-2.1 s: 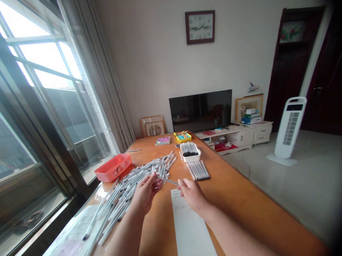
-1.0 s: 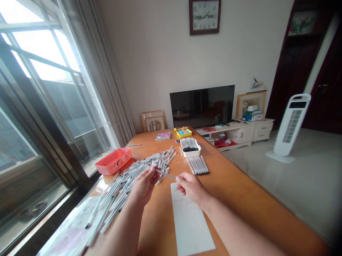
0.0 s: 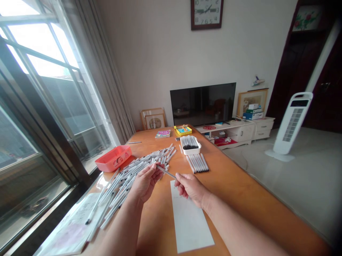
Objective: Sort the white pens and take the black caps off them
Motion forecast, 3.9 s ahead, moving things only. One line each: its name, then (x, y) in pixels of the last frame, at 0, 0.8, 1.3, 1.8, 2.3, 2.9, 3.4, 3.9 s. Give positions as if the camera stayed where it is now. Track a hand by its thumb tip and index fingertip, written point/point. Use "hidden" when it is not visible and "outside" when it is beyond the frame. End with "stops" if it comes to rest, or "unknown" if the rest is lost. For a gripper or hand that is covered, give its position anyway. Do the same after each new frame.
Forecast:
white pen: (167, 173) (165, 174) (171, 172) (183, 171) stops
left hand: (156, 166)/(160, 164) (157, 166)/(159, 165) (152, 164)/(155, 163) (158, 174)/(160, 169) (168, 177)/(170, 171) (168, 174)/(170, 171) (168, 172)/(168, 172) (172, 174)/(171, 174)
right hand: (175, 173)/(177, 186) (171, 180)/(175, 188) (173, 179)/(174, 185) (179, 169)/(182, 175) unknown

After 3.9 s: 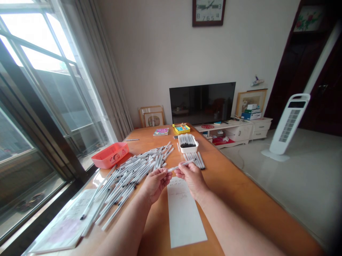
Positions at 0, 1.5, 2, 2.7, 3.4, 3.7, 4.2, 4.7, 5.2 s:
left hand: (168, 172)/(167, 171) (167, 172)/(167, 172) (162, 170)/(161, 171) (148, 167)/(148, 166) (145, 168)/(145, 168) (146, 169)/(147, 168) (152, 174)/(154, 173) (162, 172)/(163, 171) (162, 167)/(163, 167)
right hand: (180, 163)/(180, 165) (178, 164)/(179, 168) (186, 160)/(187, 162) (195, 165)/(194, 164) (192, 167)/(193, 169) (191, 166)/(193, 168) (186, 168)/(187, 170) (184, 170)/(184, 171) (185, 168)/(184, 169)

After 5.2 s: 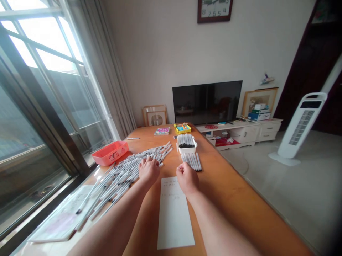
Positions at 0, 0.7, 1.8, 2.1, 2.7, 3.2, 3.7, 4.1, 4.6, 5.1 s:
left hand: (157, 167)/(159, 167) (156, 171)/(156, 172) (166, 174)/(166, 180) (155, 167)/(156, 166) (168, 160)/(171, 157) (161, 159)/(163, 156) (149, 171)/(149, 167) (148, 178)/(151, 172) (151, 184)/(155, 179) (157, 185)/(162, 180)
right hand: (180, 169)/(179, 170) (180, 169)/(179, 170) (172, 175)/(167, 173) (177, 168)/(174, 165) (181, 164)/(178, 161) (181, 165)/(179, 162) (179, 167)/(178, 164) stops

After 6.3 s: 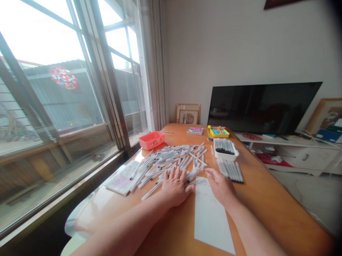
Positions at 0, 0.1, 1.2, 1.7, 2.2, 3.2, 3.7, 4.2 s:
left hand: (194, 187)/(186, 171) (196, 188)/(188, 172) (171, 176)/(173, 179) (175, 183)/(176, 182) (162, 173)/(163, 170) (163, 170)/(165, 172) (169, 166)/(170, 166) (165, 162)/(169, 161)

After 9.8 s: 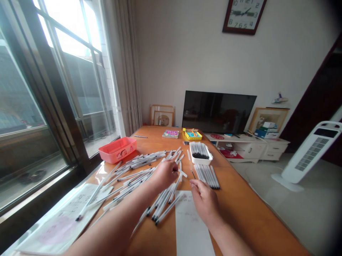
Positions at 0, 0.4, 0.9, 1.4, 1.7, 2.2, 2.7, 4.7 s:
black pen cap: hidden hidden hidden hidden hidden (172, 177) (182, 200) (177, 207)
left hand: (173, 173)/(176, 174) (186, 203)/(186, 205) (180, 179)/(177, 183) (151, 166)/(150, 165) (152, 166)/(151, 164) (169, 182)/(172, 182) (178, 216)/(181, 216) (132, 166)/(134, 167)

